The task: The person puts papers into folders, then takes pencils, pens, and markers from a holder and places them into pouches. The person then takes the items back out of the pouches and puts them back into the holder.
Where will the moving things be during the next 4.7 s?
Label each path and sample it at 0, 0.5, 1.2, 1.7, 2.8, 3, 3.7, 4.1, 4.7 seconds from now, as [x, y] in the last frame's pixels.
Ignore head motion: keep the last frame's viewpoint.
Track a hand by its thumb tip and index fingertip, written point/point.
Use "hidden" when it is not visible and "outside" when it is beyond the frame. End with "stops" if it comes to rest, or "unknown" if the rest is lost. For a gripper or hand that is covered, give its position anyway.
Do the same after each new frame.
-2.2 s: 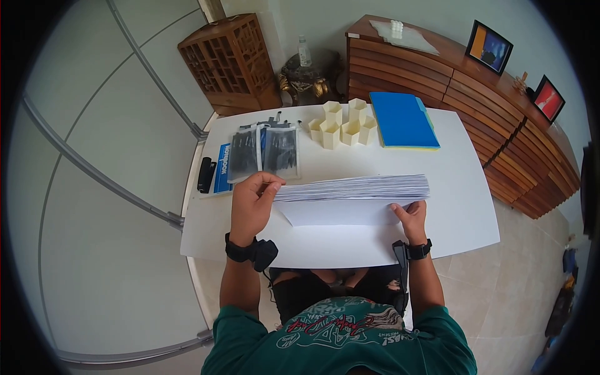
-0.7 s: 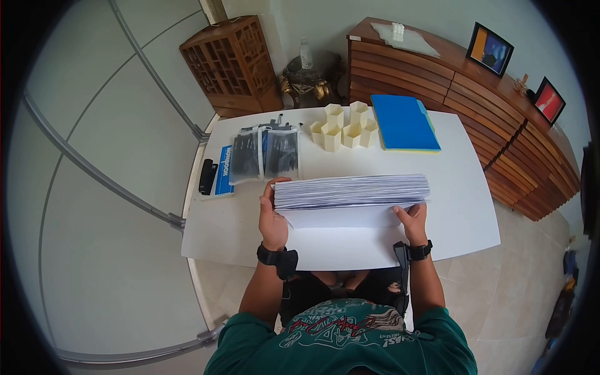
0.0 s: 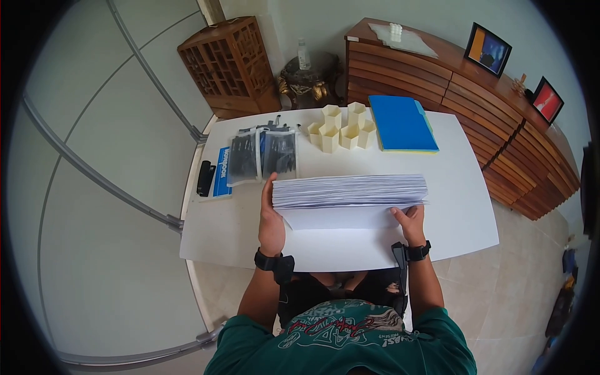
stack of white paper: [347, 202] [348, 200] [350, 201] [350, 203] [348, 206] [348, 205] [349, 206] [356, 209] [362, 201]
left hand: [263, 210]/[270, 177] [298, 218]/[289, 195] [300, 216]/[290, 195] [300, 216]/[288, 196] [300, 219]/[286, 197] [300, 218]/[285, 196] [295, 203]/[276, 175] [351, 202]/[350, 182] [353, 187]/[351, 183]
right hand: [391, 209]/[401, 186] [390, 208]/[401, 186] [393, 205]/[403, 183] [404, 202]/[411, 173] [408, 198]/[410, 178] [407, 199]/[408, 179] [410, 195]/[407, 186] [410, 196]/[409, 186] [412, 192]/[426, 168]

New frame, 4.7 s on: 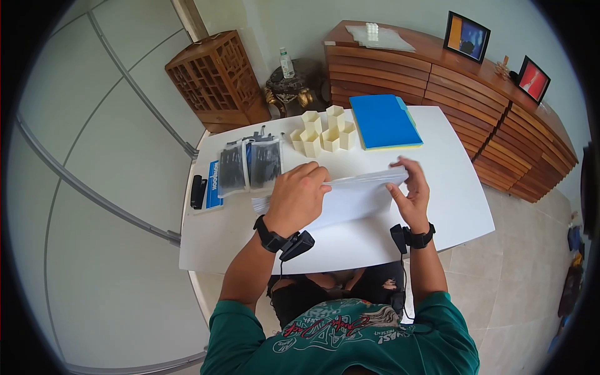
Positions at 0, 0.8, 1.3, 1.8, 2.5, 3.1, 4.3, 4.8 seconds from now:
stack of white paper: [337, 200] [336, 175] [339, 185] [336, 187] [335, 187] [392, 194] [463, 204] [461, 205]
left hand: [326, 187]/[323, 183] [287, 186]/[285, 184] [296, 201]/[295, 194] [283, 194]/[284, 181] [285, 195]/[286, 186] [353, 214]/[351, 201] [321, 243]/[321, 232] [288, 194]/[284, 191]
right hand: [389, 187]/[400, 161] [361, 190]/[362, 181] [360, 197]/[360, 190] [373, 187]/[372, 172] [376, 187]/[374, 169] [429, 199]/[423, 192] [486, 208]/[487, 208] [369, 214]/[366, 204]

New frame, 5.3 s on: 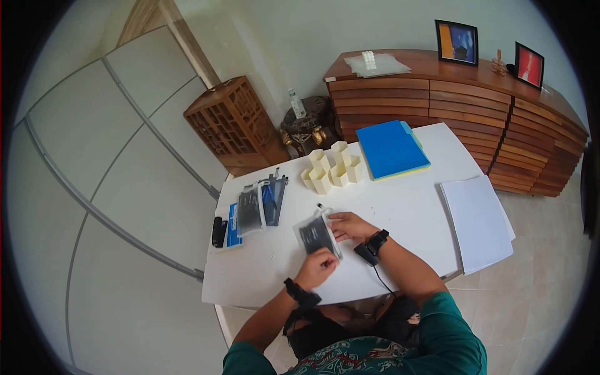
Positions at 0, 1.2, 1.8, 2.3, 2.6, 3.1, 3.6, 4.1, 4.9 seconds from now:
clear pouch with white zipper: [318, 237] [307, 239] [317, 243] [316, 243] [310, 255] [321, 238] [313, 236] stops
bunch of black pens: [318, 238] [313, 246] [321, 250] [320, 249] [315, 258] [327, 240] [352, 215] [360, 205] [311, 137]
left hand: [335, 262]/[334, 262] [298, 212]/[303, 215] [313, 218]/[315, 217] [310, 216]/[311, 217] [304, 218]/[308, 213] [319, 219]/[323, 217] [305, 215]/[310, 217] [308, 216]/[312, 219] [311, 216]/[312, 220]
right hand: [330, 226]/[329, 220] [346, 245]/[340, 245] [338, 230]/[327, 221] [333, 242]/[331, 234] [317, 247]/[320, 240] [326, 233]/[325, 227] [349, 209]/[351, 201] [350, 209]/[352, 206] [303, 131]/[309, 130]

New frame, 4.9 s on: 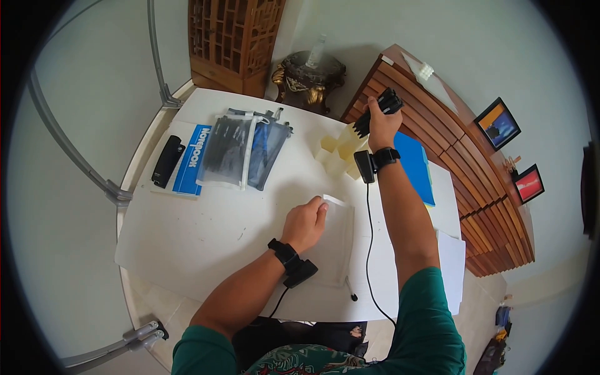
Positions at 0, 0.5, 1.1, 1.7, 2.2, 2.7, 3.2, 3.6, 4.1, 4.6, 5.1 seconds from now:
clear pouch with white zipper: [329, 242] [329, 243] [329, 242] [328, 242] [331, 247] [264, 276] [258, 260] stops
clear pouch with white zipper: [226, 150] [226, 150] [226, 150] [226, 150] [226, 150] [226, 150] [238, 136] [339, 235] [330, 247] [343, 236] [342, 242]
bunch of black pens: [377, 112] [366, 122] [358, 129] stops
bunch of black pens: [224, 144] [224, 144] [224, 144] [224, 144] [224, 144] [224, 144] [233, 135] [337, 233] [325, 246] [339, 236] [339, 243]
left hand: [326, 205]/[321, 209] [325, 205]/[320, 209] [325, 204]/[320, 210] [325, 204]/[320, 209] [323, 212]/[315, 217] [246, 232]/[226, 226] [246, 173]/[242, 169] [359, 280]/[361, 280] [346, 208]/[343, 207] [330, 193]/[330, 196] [338, 200]/[336, 199]
right hand: [371, 98]/[378, 102] [354, 120]/[360, 114] [383, 135]/[380, 133] [382, 142]/[385, 134] [348, 226]/[350, 204] [353, 225]/[348, 215] [357, 226]/[351, 220] [362, 213]/[356, 199] [363, 212]/[357, 205] [386, 254]/[382, 246] [365, 236]/[362, 228]

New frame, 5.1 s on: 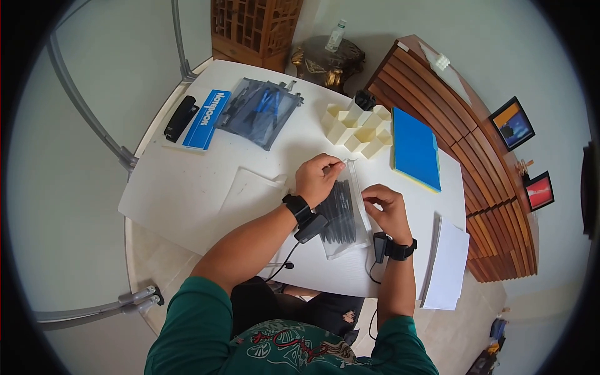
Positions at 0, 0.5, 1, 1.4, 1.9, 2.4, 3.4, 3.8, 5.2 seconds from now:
clear pouch with white zipper: [341, 210] [333, 219] [337, 215] [345, 200] [341, 206] [342, 204] [349, 207] [363, 169] [203, 192]
bunch of black pens: [338, 212] [327, 219] [335, 218] [360, 208] [427, 113] [403, 100] [383, 110] stops
left hand: [340, 165]/[337, 164] [325, 157]/[329, 158] [331, 160]/[333, 155] [334, 168]/[333, 154] [337, 170]/[336, 156] [338, 170]/[337, 156] [347, 180]/[347, 159] [359, 139]/[359, 114] [233, 128]/[233, 109]
right hand: [364, 203]/[361, 195] [340, 204]/[337, 190] [343, 197]/[338, 186] [373, 185]/[377, 173] [438, 94]/[450, 93] [405, 81]/[417, 77] [370, 188]/[377, 169] [392, 179]/[383, 171] [375, 190]/[370, 184]

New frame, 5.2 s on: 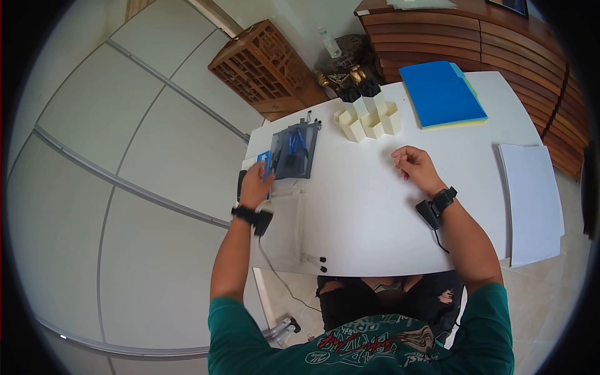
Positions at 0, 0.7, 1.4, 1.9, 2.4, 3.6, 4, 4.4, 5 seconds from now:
gray mesh zipper pouch: [293, 152] [291, 150] [377, 170] [388, 193] [379, 199] [379, 196] [379, 205] [389, 198] [386, 201]
bunch of blue pens: [296, 142] [296, 146] [374, 178] [380, 199] [378, 212] [380, 206] [378, 204] [399, 197] [363, 92]
left hand: [273, 177]/[266, 165] [287, 154]/[287, 151] [364, 167]/[374, 161] [383, 181]/[386, 177] [356, 163]/[358, 164] [354, 162]/[356, 164] [361, 167]/[358, 161] [360, 165]/[362, 167] [361, 165]/[361, 166]
right hand: [399, 162]/[393, 160] [398, 163]/[391, 161] [392, 166]/[389, 163] [405, 152]/[408, 131] [396, 167]/[396, 168] [391, 194]/[383, 181] [370, 201]/[366, 192] [392, 179]/[394, 178] [353, 82]/[358, 80]

